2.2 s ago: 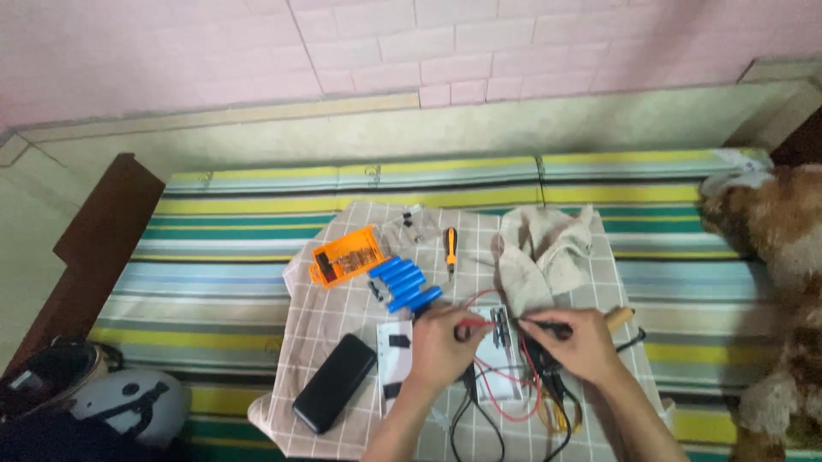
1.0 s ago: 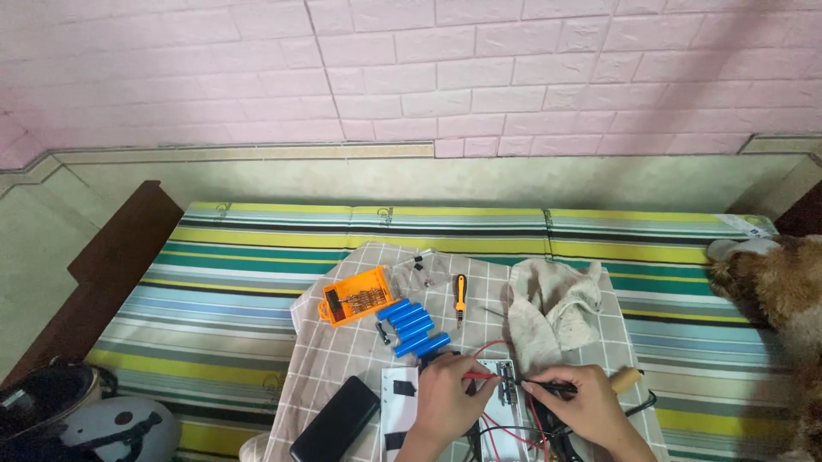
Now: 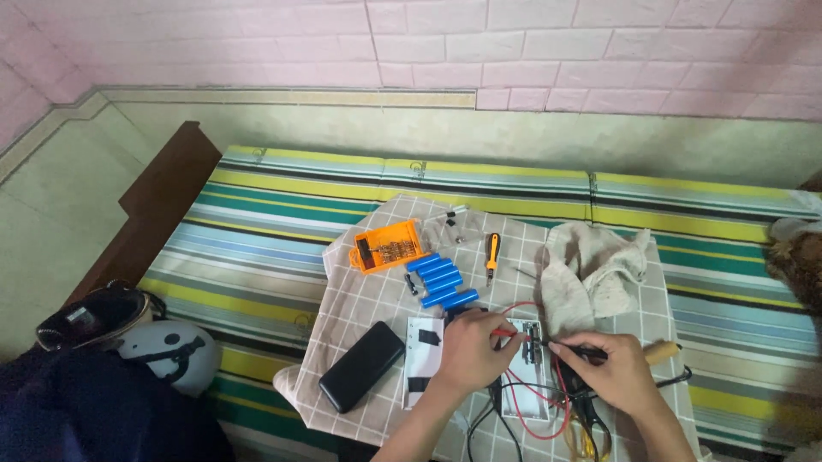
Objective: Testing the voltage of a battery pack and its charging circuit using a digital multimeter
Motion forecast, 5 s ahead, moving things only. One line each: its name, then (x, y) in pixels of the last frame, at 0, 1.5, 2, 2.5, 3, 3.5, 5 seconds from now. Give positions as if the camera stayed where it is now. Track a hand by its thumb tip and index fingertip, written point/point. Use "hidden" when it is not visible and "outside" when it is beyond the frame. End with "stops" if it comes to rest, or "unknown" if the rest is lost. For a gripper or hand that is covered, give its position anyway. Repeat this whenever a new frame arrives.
left hand: (525, 337)/(514, 338) (526, 341)/(514, 341) (527, 340)/(512, 341) (528, 340)/(516, 338) (527, 334)/(513, 336) (527, 337)/(516, 338) (511, 329)/(503, 337)

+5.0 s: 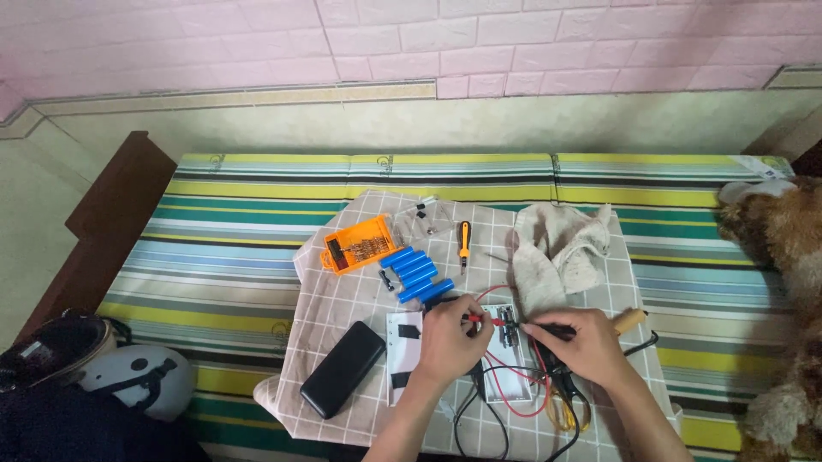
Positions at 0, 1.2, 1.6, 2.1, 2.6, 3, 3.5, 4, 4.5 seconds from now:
left hand: (487, 314)/(480, 323) (504, 322)/(483, 324) (500, 319)/(482, 324) (499, 318)/(482, 325) (494, 316)/(482, 323) stops

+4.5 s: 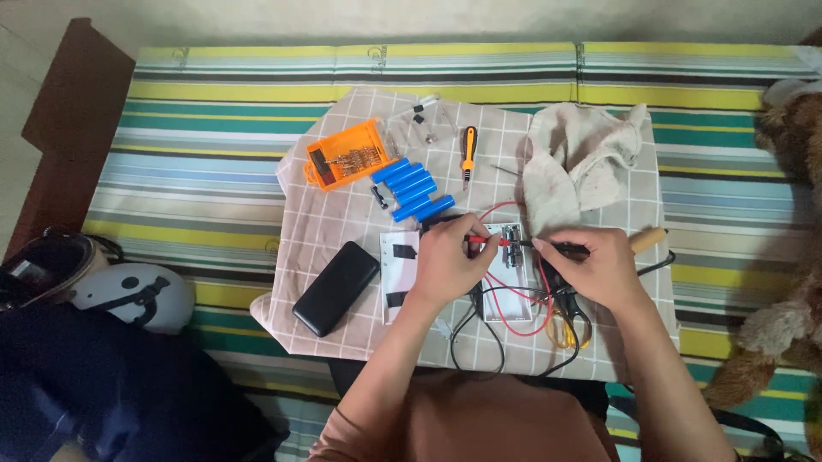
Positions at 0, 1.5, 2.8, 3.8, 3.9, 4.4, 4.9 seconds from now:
right hand: (538, 244)/(545, 243) (535, 245)/(541, 245) (534, 254)/(543, 253) (537, 250)/(545, 256) stops

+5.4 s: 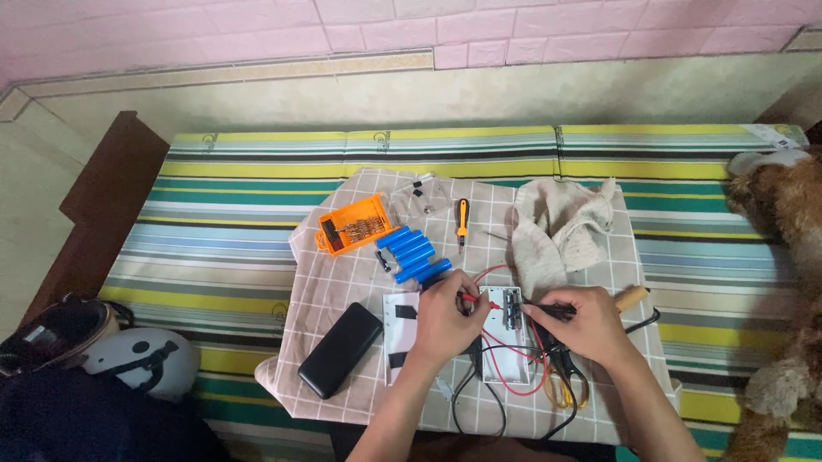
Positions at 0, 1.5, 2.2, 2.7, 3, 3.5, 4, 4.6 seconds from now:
right hand: (527, 308)/(537, 315) (526, 308)/(520, 301) stops

